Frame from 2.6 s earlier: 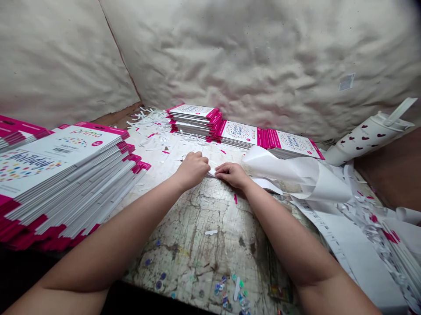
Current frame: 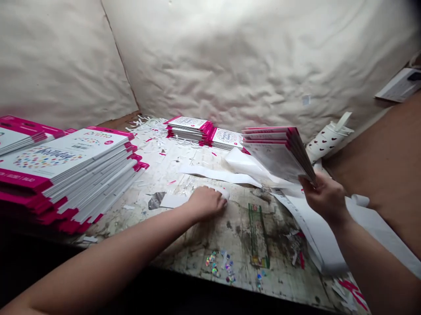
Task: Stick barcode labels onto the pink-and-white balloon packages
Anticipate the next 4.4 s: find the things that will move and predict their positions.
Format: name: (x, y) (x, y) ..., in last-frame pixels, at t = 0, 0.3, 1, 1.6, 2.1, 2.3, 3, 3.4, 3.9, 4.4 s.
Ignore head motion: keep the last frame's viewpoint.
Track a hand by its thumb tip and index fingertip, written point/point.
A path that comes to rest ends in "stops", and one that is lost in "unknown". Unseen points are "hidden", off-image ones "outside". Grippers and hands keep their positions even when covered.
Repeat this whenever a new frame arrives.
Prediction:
bundle of pink-and-white balloon packages: (278, 153) (280, 223) (267, 212) (271, 204) (341, 217) (345, 220) (323, 246) (280, 203) (233, 219) (235, 219)
white paper strip: (187, 199) hidden hidden (212, 203) (212, 203) (225, 195) (260, 207) (239, 205) (261, 204) (281, 203)
long sheet of barcode labels: (306, 220) (306, 220) (306, 220) (306, 220) (306, 220) (306, 220) (306, 220) (306, 220) (306, 220) (303, 212)
right hand: (301, 178)/(299, 174) (322, 225)/(313, 213) (301, 212)/(297, 199) (271, 218)/(271, 202) (351, 227)/(361, 214) (353, 230)/(365, 216) (337, 240)/(326, 228) (289, 207)/(283, 202) (251, 204)/(244, 198) (289, 192)/(292, 187)

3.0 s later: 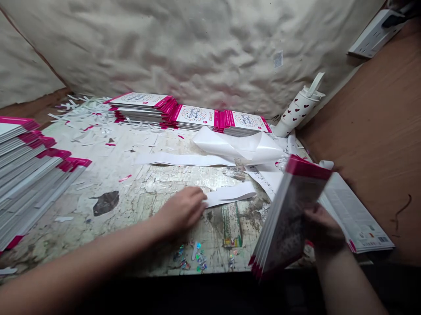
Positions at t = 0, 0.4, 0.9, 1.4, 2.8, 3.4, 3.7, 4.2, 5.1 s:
bundle of pink-and-white balloon packages: (288, 219) (250, 183) (194, 213) (203, 206) stops
white paper strip: (220, 196) (199, 197) (225, 190) (248, 185) (248, 185) (248, 185) (248, 185) (248, 185) (168, 199)
long sheet of barcode labels: (270, 184) (270, 184) (270, 184) (273, 185) (288, 177) (284, 180) (289, 183) (285, 184) (269, 182)
small barcode label: hidden hidden hidden hidden (281, 155) (280, 153) (283, 161) (279, 161) (231, 162)
left hand: (208, 206)/(209, 198) (178, 232)/(184, 203) (160, 231)/(171, 204) (147, 218)/(160, 195) (285, 143)/(285, 141) (285, 139)/(285, 141) (299, 148)/(295, 151) (288, 146)/(283, 148) (159, 207)/(152, 202)
right hand: (300, 213)/(292, 202) (258, 187)/(253, 182) (211, 194)/(206, 186) (258, 171)/(262, 164) (288, 151)/(292, 142) (291, 161)/(292, 154) (288, 162)/(289, 159) (290, 166)/(291, 155) (239, 193)/(230, 163)

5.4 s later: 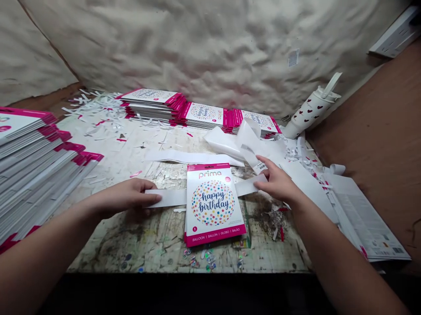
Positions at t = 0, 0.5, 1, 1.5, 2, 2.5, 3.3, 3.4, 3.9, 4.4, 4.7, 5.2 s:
bundle of pink-and-white balloon packages: (212, 203) (212, 203) (212, 203) (212, 203) (212, 203) (212, 203) (214, 201) (214, 200) (189, 171) outside outside outside
white paper strip: (174, 198) (207, 187) (214, 187) (214, 192) (212, 197) (212, 197) (209, 197) (208, 195) (179, 167) (4, 154) outside outside
white paper strip: (194, 157) (194, 157) (194, 157) (194, 157) (194, 157) (194, 157) (194, 157) (194, 157) (192, 159) (189, 160) (183, 160) (179, 169)
small barcode label: (254, 160) (207, 172) (213, 176) (210, 180) (222, 183) (219, 194) (221, 193) (221, 192) (141, 177) (19, 155) outside outside
left hand: (165, 202)/(156, 204) (213, 193)/(208, 196) (216, 192)/(213, 195) (214, 190)/(217, 195) (224, 226)/(220, 200) (224, 227)/(220, 202) (208, 216)/(199, 194) (201, 211)/(195, 189) (175, 207)/(192, 166) outside (93, 171)/(96, 153) (163, 189)/(167, 179)
right hand: (255, 183)/(254, 157) (218, 210)/(213, 177) (229, 208)/(222, 181) (228, 210)/(220, 186) (230, 188)/(232, 184) (219, 189)/(227, 188) (229, 204)/(237, 188) (231, 203)/(235, 187) (214, 189)/(198, 168) (192, 169)/(189, 166) (175, 162)/(170, 152) (179, 181)/(175, 178)

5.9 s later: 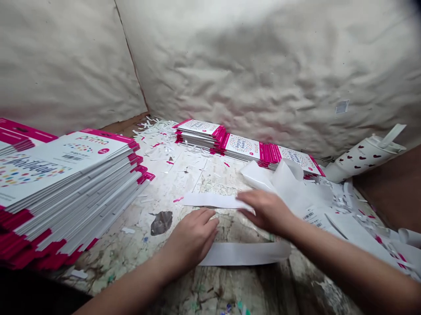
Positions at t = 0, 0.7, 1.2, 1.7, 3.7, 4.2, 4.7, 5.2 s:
bundle of pink-and-white balloon packages: (199, 128) (195, 125) (188, 135) (321, 281) outside (365, 289) (320, 266) (242, 282)
white paper strip: (240, 254) (224, 202) (230, 202) hidden (227, 239) (244, 240) (242, 241) (291, 248)
left hand: (213, 231)/(220, 224) (201, 211)/(211, 210) (194, 198)/(204, 195) (276, 289)/(272, 247) (219, 266)/(228, 247) (220, 269)/(230, 249) (212, 264)/(224, 248) (220, 264)/(227, 247)
right hand: (238, 211)/(233, 201) (207, 130)/(204, 122) (225, 138)/(213, 134) (351, 298)/(336, 250) (297, 303)/(277, 274) (373, 277)/(351, 259) (333, 260)/(326, 241) (260, 271)/(251, 250)

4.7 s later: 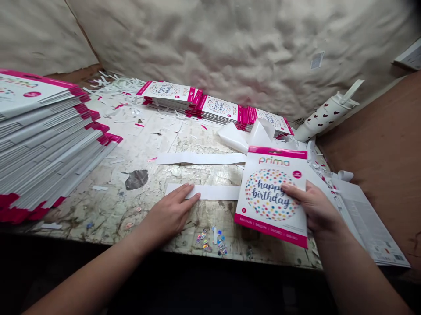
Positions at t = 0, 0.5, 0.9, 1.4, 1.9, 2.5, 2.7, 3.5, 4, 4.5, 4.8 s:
bundle of pink-and-white balloon packages: (273, 194) (212, 213) (224, 200) (228, 201) stops
white paper strip: (217, 192) (257, 192) (191, 192) (261, 190) (261, 190) (261, 190) (261, 190) (191, 193) (223, 188) (229, 187) (229, 188)
long sheet of barcode labels: (290, 182) (290, 182) (290, 182) (296, 180) (319, 185) (323, 180) (304, 169) (299, 187) stops
small barcode label: hidden hidden hidden hidden (294, 163) (317, 164) (307, 163) (270, 161) (230, 166) (230, 177) (230, 179)
left hand: (187, 207)/(199, 195) (193, 206)/(201, 194) (184, 203)/(194, 187) (221, 180)/(227, 171) (298, 148)/(300, 151) (299, 134)/(303, 144) (287, 118)/(277, 134) (184, 191)/(172, 196) (229, 189)/(221, 191) (232, 190)/(228, 192) (232, 191)/(231, 196)
right hand: (281, 186)/(280, 177) (225, 201)/(220, 191) (228, 191)/(228, 186) (289, 161)/(297, 157) (309, 164)/(308, 154) (327, 179)/(336, 172) (302, 188)/(336, 164) (273, 187)/(274, 160) (232, 206)/(238, 173) (241, 213)/(239, 184) (240, 215)/(241, 187)

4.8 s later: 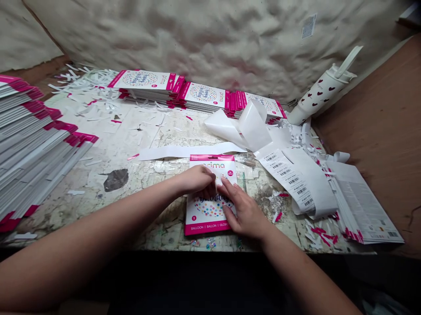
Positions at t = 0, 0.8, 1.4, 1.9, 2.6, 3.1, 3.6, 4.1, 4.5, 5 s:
bundle of pink-and-white balloon packages: (211, 194) (211, 194) (211, 194) (211, 194) (224, 168) (3, 132) outside stops
white paper strip: (216, 181) (212, 188) (212, 188) (212, 188) (217, 162) hidden hidden hidden hidden hidden
white paper strip: (191, 151) (191, 151) (191, 151) (191, 151) (191, 151) (191, 151) (191, 152) (168, 168) (196, 184) (180, 177)
small barcode label: (214, 171) (229, 173) (221, 185) (221, 184) (220, 166) hidden hidden hidden hidden hidden
left hand: (218, 184)/(217, 190) (226, 222)/(222, 193) (224, 221)/(222, 195) (221, 224)/(224, 200) (210, 188)/(199, 148) unknown
right hand: (227, 208)/(225, 179) (237, 178)/(239, 176) (223, 183)/(231, 183) (226, 199)/(232, 179) (234, 174)/(229, 169) (226, 160)/(218, 154) (178, 159)/(176, 152) (213, 174)/(219, 179) (203, 122)/(203, 118) (141, 90)/(154, 85)

